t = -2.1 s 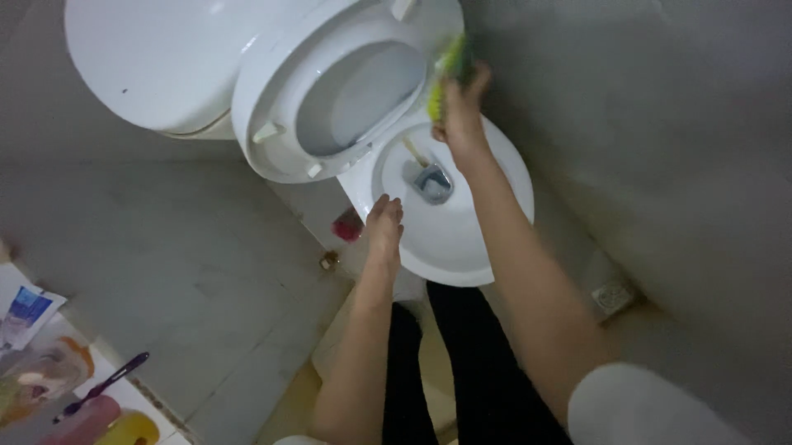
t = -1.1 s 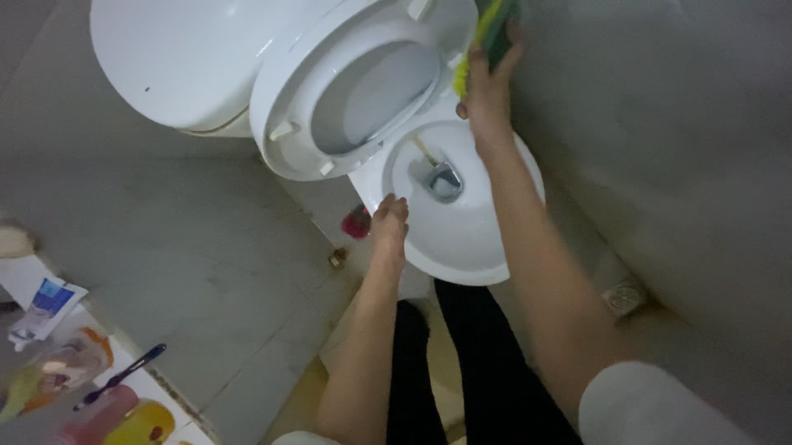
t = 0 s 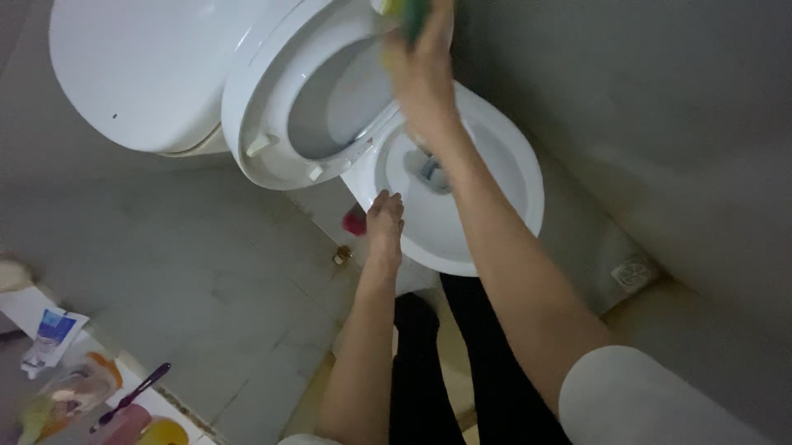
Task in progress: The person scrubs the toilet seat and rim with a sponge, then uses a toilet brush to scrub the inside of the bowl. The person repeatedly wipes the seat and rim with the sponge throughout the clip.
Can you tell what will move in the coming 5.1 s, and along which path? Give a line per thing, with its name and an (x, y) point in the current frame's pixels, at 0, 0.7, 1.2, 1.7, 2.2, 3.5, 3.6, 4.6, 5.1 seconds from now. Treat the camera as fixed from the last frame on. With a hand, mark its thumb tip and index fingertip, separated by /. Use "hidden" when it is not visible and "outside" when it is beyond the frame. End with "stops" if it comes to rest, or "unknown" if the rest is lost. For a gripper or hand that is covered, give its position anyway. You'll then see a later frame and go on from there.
green and yellow scrub sponge: (408, 17) (426, 79) (441, 74) (432, 68) (419, 104) (384, 181) (401, 215) (432, 245) (482, 257)
left hand: (396, 196)/(385, 193) (398, 200)/(386, 198) (384, 211)/(374, 208) (379, 217)/(369, 215) (376, 219)/(369, 215) (351, 253)/(358, 254) (353, 254)/(350, 248) (395, 233)/(385, 230) (416, 225)/(403, 221)
right hand: (376, 32)/outside (437, 62)/(445, 63) (443, 86)/(471, 66) (445, 46)/(477, 32) (417, 93)/(436, 82) (397, 202)/(386, 187) (414, 236)/(396, 225) (443, 269)/(419, 251) (482, 276)/(479, 257)

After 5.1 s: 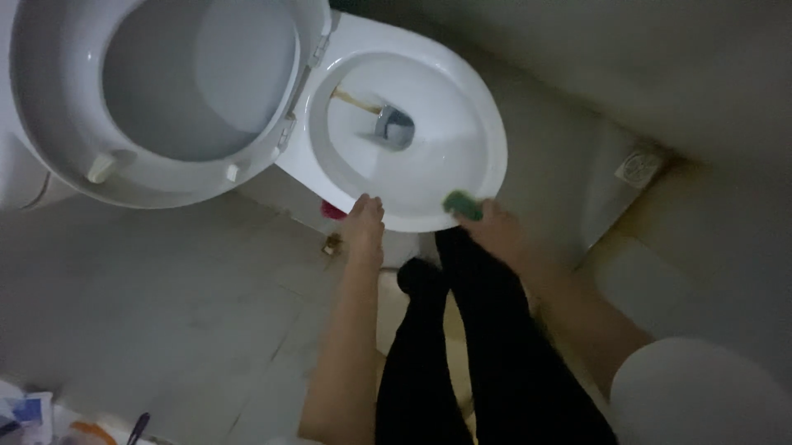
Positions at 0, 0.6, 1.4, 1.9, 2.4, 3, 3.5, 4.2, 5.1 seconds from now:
green and yellow scrub sponge: (464, 206) (493, 188) (504, 78) (469, 81) (415, 51) (367, 16) (378, 25) (438, 74) (512, 155)
left hand: (376, 199)/(366, 197) (376, 197)/(367, 192) (377, 192)/(369, 189) (370, 183)/(370, 182) (378, 176)/(369, 172) (374, 173)/(367, 173) (371, 179)/(366, 175) (376, 187)/(365, 185) (350, 231)/(348, 237)
right hand: (470, 227)/(461, 208) (484, 193)/(509, 203) (505, 167)/(508, 146) (488, 130)/(492, 115) (432, 89)/(421, 61) (395, 69)/(407, 39) (370, 51)/(367, 24) (445, 107)/(446, 74) (505, 175)/(529, 158)

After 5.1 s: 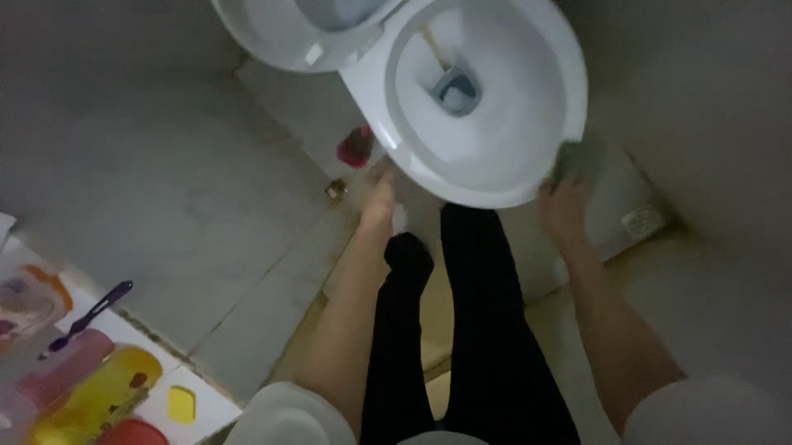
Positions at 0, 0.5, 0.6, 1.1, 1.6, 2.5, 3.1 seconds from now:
green and yellow scrub sponge: (573, 163) (535, 174) (514, 182) (362, 127) (320, 84) (352, 154) (342, 143)
left hand: (389, 173)/(377, 180) (366, 194)/(355, 185) (367, 195)/(359, 189) (332, 197)/(328, 204) (334, 209)/(332, 201) (332, 190)/(336, 190) (337, 161)/(327, 166)
right hand: (548, 182)/(574, 175) (517, 191)/(530, 171) (512, 175)/(502, 199) (371, 158)/(365, 135) (348, 114)/(331, 104) (376, 176)/(377, 142) (327, 131)/(334, 122)

